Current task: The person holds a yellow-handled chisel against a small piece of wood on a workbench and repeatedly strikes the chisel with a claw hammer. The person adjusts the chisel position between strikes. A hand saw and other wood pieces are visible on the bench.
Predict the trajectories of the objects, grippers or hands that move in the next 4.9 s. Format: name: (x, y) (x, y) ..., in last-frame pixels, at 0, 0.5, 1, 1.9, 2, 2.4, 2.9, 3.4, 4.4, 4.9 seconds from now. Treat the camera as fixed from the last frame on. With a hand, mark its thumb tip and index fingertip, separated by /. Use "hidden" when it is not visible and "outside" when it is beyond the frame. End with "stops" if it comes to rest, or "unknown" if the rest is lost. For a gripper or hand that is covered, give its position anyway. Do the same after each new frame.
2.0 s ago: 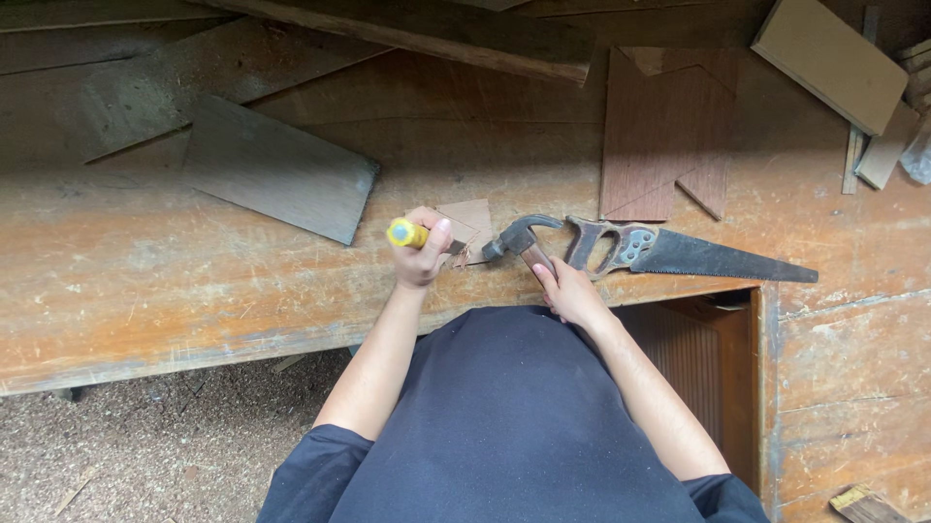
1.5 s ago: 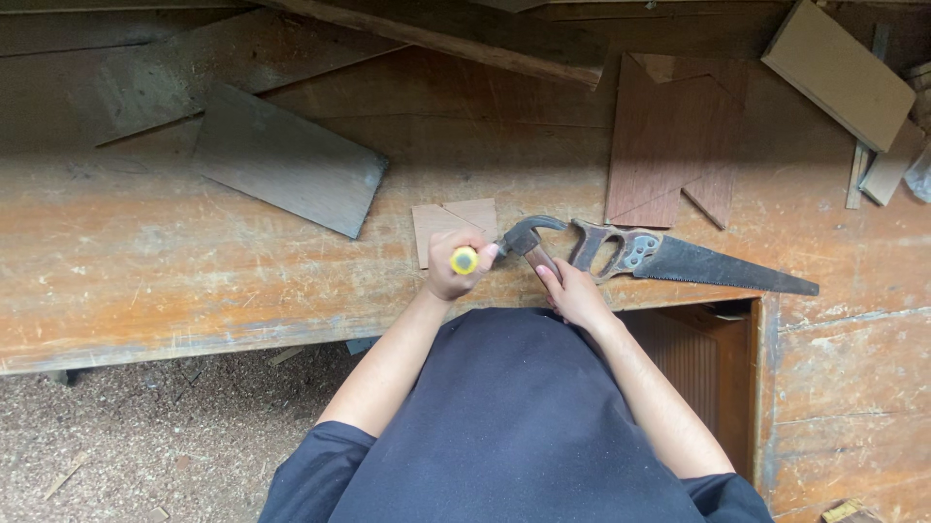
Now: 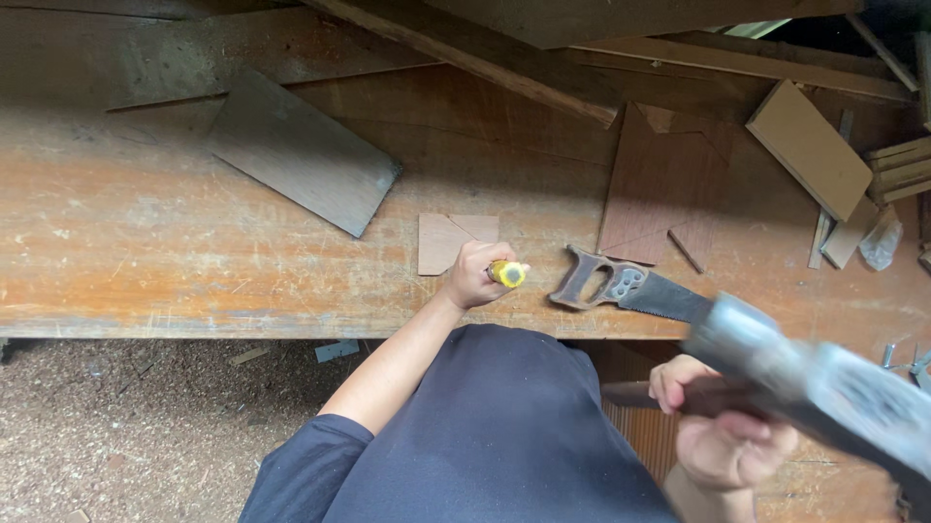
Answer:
yellow-handled chisel: (502, 272) (490, 270) (494, 269) (491, 266) (488, 268) (491, 270) (489, 266) (460, 223) (417, 205) (438, 217)
claw hammer: (778, 385) (574, 295) (745, 395) (722, 418) (649, 381) (579, 310) (537, 294) (530, 296) (531, 293) (538, 288)
small pale wood piece: (454, 241) (454, 241) (454, 241) (454, 241) (454, 241) (454, 241) (454, 241) (454, 241) (469, 254) (484, 249)
left hand: (529, 270)/(511, 273) (517, 279)/(514, 264) (520, 268)/(501, 270) (516, 266)/(498, 266) (516, 268)/(499, 268) (516, 272)/(501, 267) (513, 265)/(498, 265) (486, 223)/(477, 229) (407, 164)/(405, 169) (451, 197)/(445, 204)
right hand: (741, 413)/(700, 358) (569, 331)/(581, 296) (700, 376)/(673, 351) (634, 395)/(630, 349) (578, 361)/(585, 328) (569, 323)/(578, 309) (535, 317)/(543, 306) (530, 322)/(537, 309) (531, 322)/(539, 313) (539, 316)/(545, 311)

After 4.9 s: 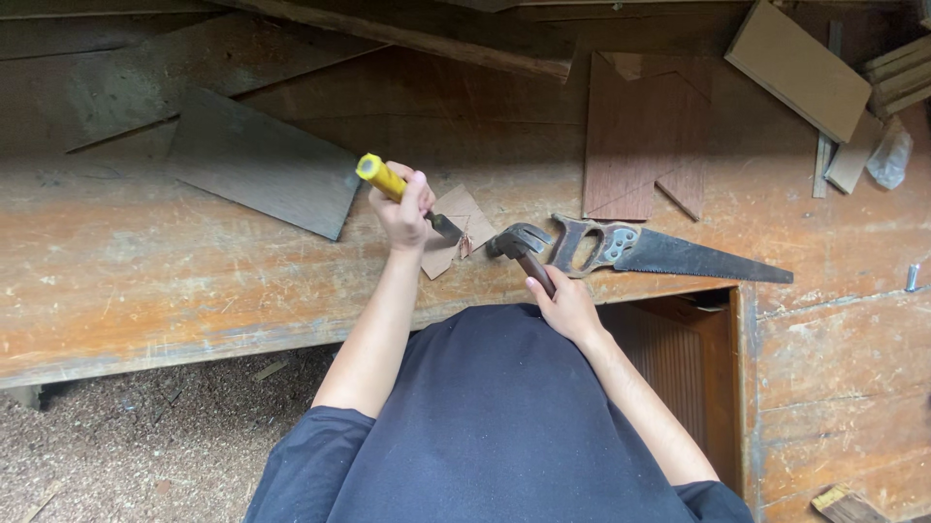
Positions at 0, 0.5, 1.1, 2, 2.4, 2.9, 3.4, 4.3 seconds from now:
yellow-handled chisel: (407, 198) (420, 219) (435, 228) (469, 230) (470, 230) (469, 233) (489, 247) (470, 249)
claw hammer: (525, 254) (514, 247) (516, 248) (518, 247) (518, 247) (519, 247) (521, 248) (551, 288)
left hand: (417, 176)/(412, 183) (436, 210)/(431, 213) (461, 216)/(455, 222) (504, 232)/(488, 232) (506, 231)/(491, 234) (505, 231)/(491, 234) (521, 243)/(504, 246) (532, 271)/(523, 265)
right hand: (530, 281)/(536, 276) (524, 269)/(529, 262) (522, 269)/(530, 264) (522, 269)/(529, 260) (523, 268)/(530, 262) (525, 268)/(531, 259) (524, 268)/(530, 260) (570, 303)/(572, 280)

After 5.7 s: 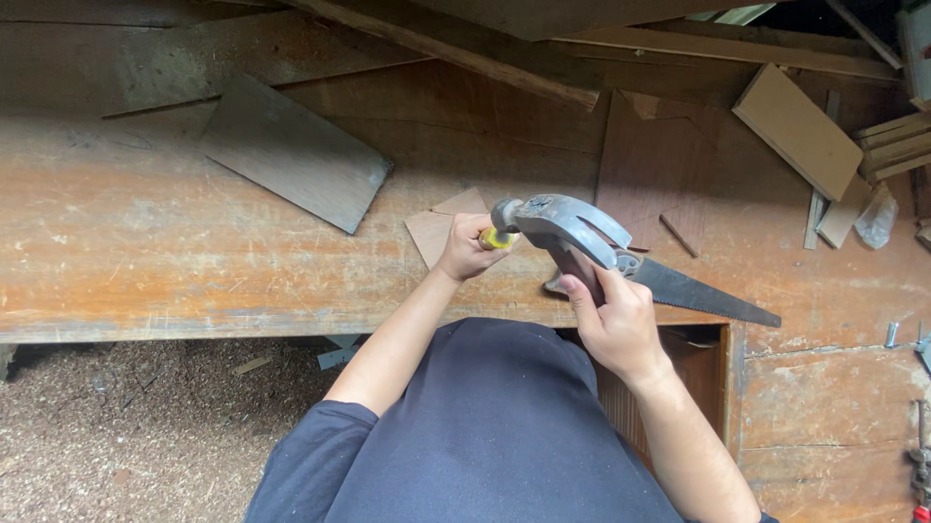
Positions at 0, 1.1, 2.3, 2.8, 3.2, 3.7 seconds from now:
yellow-handled chisel: (493, 238) (489, 233) (486, 237) (463, 227) (419, 208) (411, 209)
claw hammer: (564, 243) (656, 268) (704, 353) (558, 240) (548, 258) (546, 256)
small pale wood piece: (447, 227) (447, 227) (447, 227) (447, 227) (464, 231) (466, 233)
left hand: (515, 240)/(507, 235) (515, 236)/(496, 242) (512, 240)/(493, 245) (494, 234)/(487, 234) (434, 189)/(425, 199) (400, 175)/(396, 188)
right hand: (570, 277)/(582, 253) (638, 321)/(624, 292) (610, 324)/(610, 296) (559, 277)/(566, 269) (552, 285)/(556, 300) (549, 280)/(556, 291)

